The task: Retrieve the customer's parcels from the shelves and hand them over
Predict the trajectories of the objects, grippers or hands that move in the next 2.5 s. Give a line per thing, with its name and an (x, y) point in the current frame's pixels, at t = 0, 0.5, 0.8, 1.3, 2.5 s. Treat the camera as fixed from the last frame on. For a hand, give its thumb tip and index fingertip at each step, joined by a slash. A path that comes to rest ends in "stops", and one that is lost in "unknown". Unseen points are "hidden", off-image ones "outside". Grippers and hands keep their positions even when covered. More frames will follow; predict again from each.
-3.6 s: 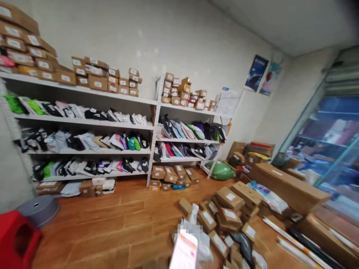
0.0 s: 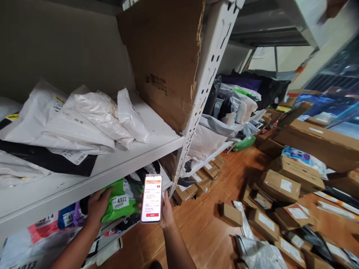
smartphone: (151, 198) outside hidden hidden hidden
green plastic mailer bag: (118, 200) (106, 268) outside hidden hidden
left hand: (110, 187)/(110, 188) outside/(86, 248) outside unknown
right hand: (166, 190)/(146, 190) (199, 255)/(166, 251) unknown

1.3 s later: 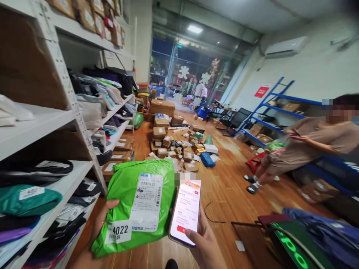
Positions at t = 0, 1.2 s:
smartphone: (186, 212) (250, 226)
green plastic mailer bag: (136, 205) (202, 208)
left hand: (122, 200)/(130, 191) (199, 203)/(195, 194)
right hand: (184, 228)/(190, 196) (267, 243)/(244, 209)

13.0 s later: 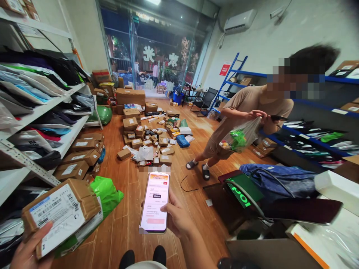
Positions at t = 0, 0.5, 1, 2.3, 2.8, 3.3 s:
smartphone: (155, 202) (154, 205) (150, 206) (179, 206) (241, 191) (255, 179)
green plastic mailer bag: hidden (104, 200) (115, 188) hidden hidden hidden
small brown cardboard box: hidden (65, 215) (85, 203) hidden hidden hidden
right hand: (161, 212)/(157, 187) (159, 207)/(155, 191) (158, 199)/(147, 191) (179, 205)/(174, 196) (246, 193)/(234, 182) (259, 177)/(248, 170)

